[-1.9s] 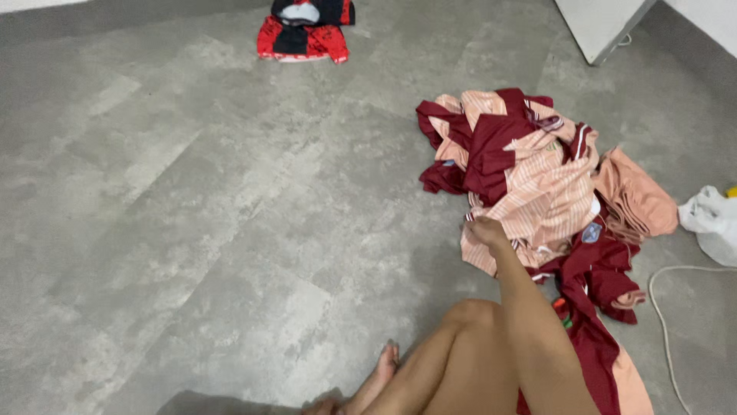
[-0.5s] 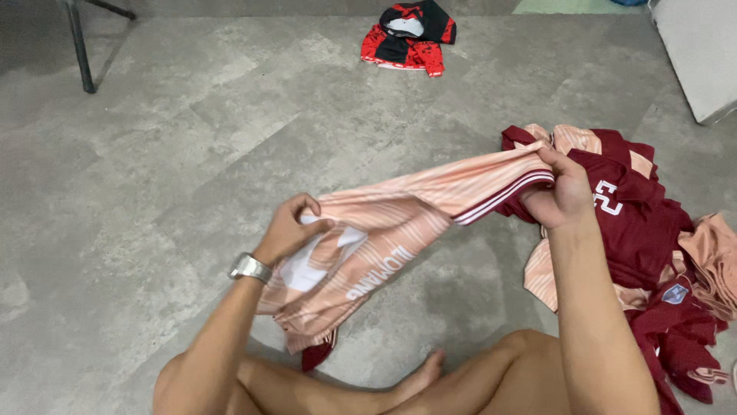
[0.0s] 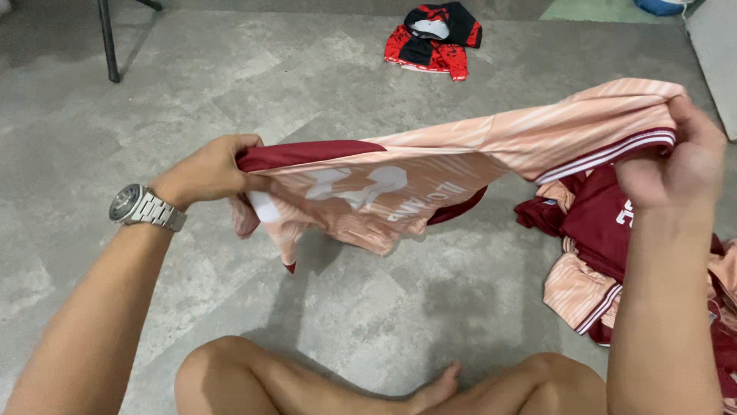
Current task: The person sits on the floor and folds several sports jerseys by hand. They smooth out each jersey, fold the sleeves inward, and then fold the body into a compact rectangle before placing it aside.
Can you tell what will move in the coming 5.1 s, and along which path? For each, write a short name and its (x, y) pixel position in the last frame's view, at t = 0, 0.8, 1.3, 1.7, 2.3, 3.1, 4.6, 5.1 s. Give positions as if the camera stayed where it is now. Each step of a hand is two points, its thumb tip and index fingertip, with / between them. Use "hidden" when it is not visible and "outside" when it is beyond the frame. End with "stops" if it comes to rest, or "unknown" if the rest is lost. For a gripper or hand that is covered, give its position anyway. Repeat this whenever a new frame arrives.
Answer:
peach and maroon number 2 jersey: (386, 190) (377, 115) (376, 220) (368, 244) (381, 242) (357, 236) (370, 244) (367, 242)
left hand: (273, 181)/(255, 173) (254, 47)/(253, 55) (275, 282)/(283, 270) (262, 310)/(266, 308) (213, 168)/(208, 181) (311, 258)/(288, 239) (302, 316)/(284, 297) (300, 312)/(279, 290)
right hand: (671, 96)/(643, 87) (584, 53)/(585, 47) (511, 275)/(507, 274) (515, 315)/(506, 308) (616, 118)/(621, 103) (432, 239)/(454, 225) (495, 270)/(504, 272) (493, 270)/(504, 263)

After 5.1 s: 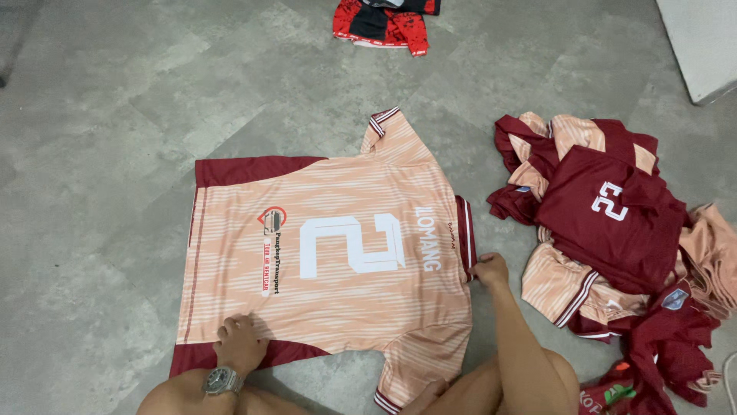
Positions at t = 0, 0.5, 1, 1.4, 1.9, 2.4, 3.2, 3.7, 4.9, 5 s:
peach and maroon number 2 jersey: (334, 251) (333, 249) (333, 245) (338, 240) (338, 235) (334, 248) (338, 253) (336, 249) (331, 230) (331, 223)
left hand: (268, 339)/(241, 317) (315, 288)/(298, 266) (324, 275)/(300, 253) (324, 274)/(301, 252) (325, 272)/(302, 250) (322, 271)/(303, 253) (237, 332)/(218, 322) (274, 246)/(253, 228) (234, 332)/(231, 313) (237, 332)/(232, 316)
right hand: (470, 266)/(481, 256) (470, 225)/(474, 225) (371, 157)/(373, 150) (368, 147)/(366, 143) (348, 138)/(344, 131) (399, 254)/(427, 238) (394, 334)/(406, 325) (391, 215)/(412, 195) (384, 358)/(394, 320) (391, 369)/(395, 336)

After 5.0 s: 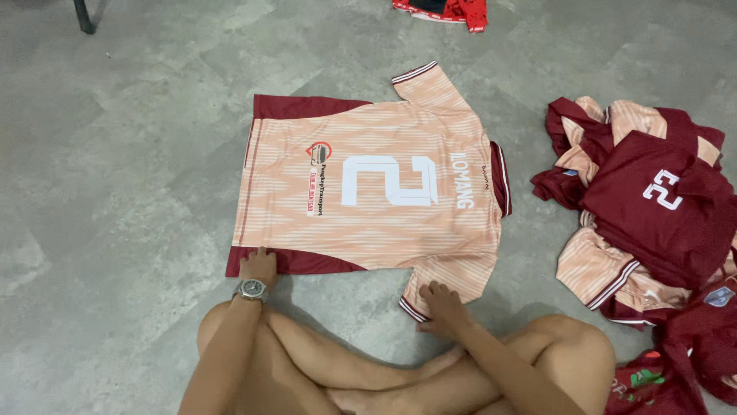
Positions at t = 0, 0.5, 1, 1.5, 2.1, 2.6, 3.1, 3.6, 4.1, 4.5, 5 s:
peach and maroon number 2 jersey: (373, 187) (374, 189) (371, 192) (369, 191) (370, 177) (368, 180) (370, 186) (365, 221) (367, 215) (367, 209) (374, 214)
left hand: (275, 279)/(271, 264) (261, 266)/(262, 264) (250, 286)/(254, 282) (237, 274)/(246, 273) (251, 224)/(235, 217) (232, 235)/(234, 234) (236, 254)/(235, 259) (248, 259)/(256, 238) (243, 243)/(244, 241) (243, 264)/(222, 260) (243, 285)/(236, 280)
right hand: (417, 326)/(424, 297) (441, 293)/(437, 287) (480, 284)/(471, 269) (496, 265)/(486, 264) (475, 207)/(487, 200) (499, 229)/(498, 226) (501, 249)/(498, 252) (470, 233)/(474, 225) (481, 208)/(482, 203) (481, 265)/(491, 260) (498, 271)/(504, 263)

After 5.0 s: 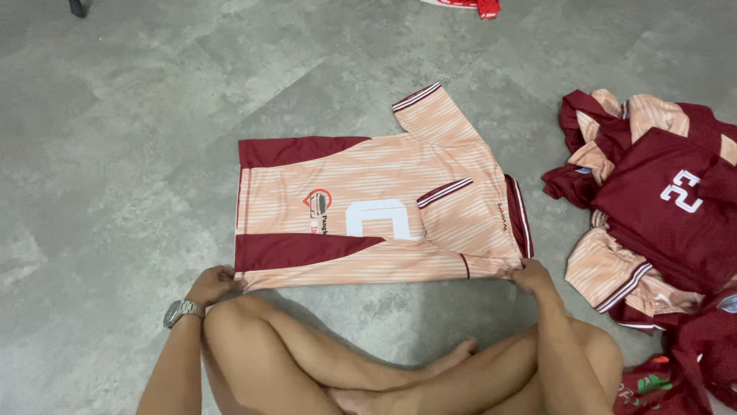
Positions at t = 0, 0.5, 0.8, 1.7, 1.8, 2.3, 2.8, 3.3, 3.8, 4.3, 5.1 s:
peach and maroon number 2 jersey: (380, 213) (374, 223) (375, 221) (379, 217) (370, 221) (370, 224) (371, 226) (372, 220) (374, 222) (369, 217) (367, 221)
left hand: (245, 284)/(238, 277) (245, 268)/(237, 254) (260, 262)/(248, 249) (434, 232)/(433, 225) (423, 256)/(425, 251) (425, 266)/(427, 267) (420, 277)/(423, 271) (412, 278)/(413, 268) (274, 239)/(278, 234) (254, 176)/(259, 164) (261, 168)/(268, 147)
right hand: (506, 274)/(513, 266) (478, 249)/(484, 233) (458, 246)/(469, 228) (490, 236)/(484, 233) (493, 262)/(483, 262) (478, 273)/(475, 266) (479, 282)/(484, 276) (493, 273)/(498, 261) (476, 231)/(474, 223) (468, 151)/(463, 142) (450, 135)/(457, 129)

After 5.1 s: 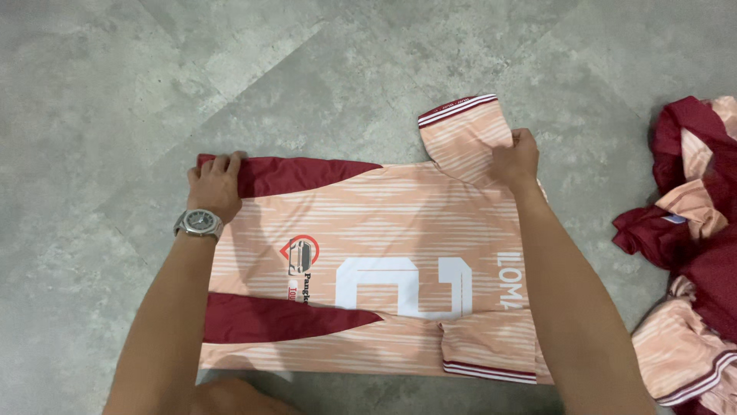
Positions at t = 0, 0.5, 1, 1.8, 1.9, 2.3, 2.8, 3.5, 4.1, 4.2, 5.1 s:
peach and maroon number 2 jersey: (374, 267) (379, 287) (376, 298) (374, 299) (373, 292) (374, 302) (378, 309) (375, 306) (373, 301) (374, 307) (379, 314)
left hand: (230, 190)/(239, 157) (212, 217)/(213, 212) (204, 294)/(207, 288) (194, 296)/(199, 292) (196, 295)/(200, 289) (185, 300)/(192, 293) (200, 297)/(200, 288) (217, 295)/(193, 293) (201, 289)/(191, 285) (212, 289)/(197, 284) (189, 298)/(185, 290)
right hand: (496, 149)/(506, 138) (556, 202)/(565, 172) (513, 327)/(515, 302) (541, 280)/(542, 269) (544, 285)/(544, 273) (548, 301)/(545, 293) (538, 283)/(545, 274) (545, 277)/(550, 273) (543, 308)/(548, 296) (538, 302)/(549, 286) (442, 345)/(461, 309)

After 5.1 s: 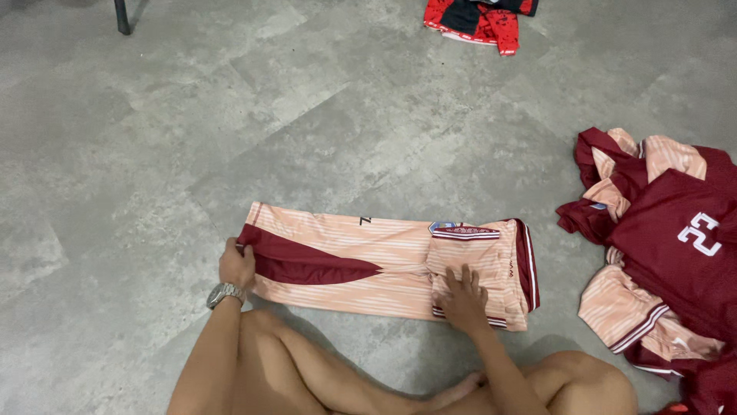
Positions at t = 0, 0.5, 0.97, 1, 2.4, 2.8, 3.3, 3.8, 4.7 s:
peach and maroon number 2 jersey: (386, 267) (429, 270) (431, 271) (431, 271) (429, 271) (429, 270) (429, 271) (450, 270) (481, 270)
left hand: (249, 246)/(245, 243) (404, 275)/(401, 267) (417, 283)/(415, 276) (413, 281)/(412, 274) (343, 281)/(335, 272) (346, 281)/(335, 273) (334, 274)/(330, 273) (383, 245)/(378, 254) (482, 266)/(477, 255)
right hand: (434, 296)/(448, 269) (433, 296)/(449, 269) (435, 289)/(450, 268) (436, 284)/(451, 266) (401, 267)/(419, 260) (406, 265)/(414, 263) (407, 268)/(419, 261) (376, 280)/(379, 259) (530, 311)/(532, 300)

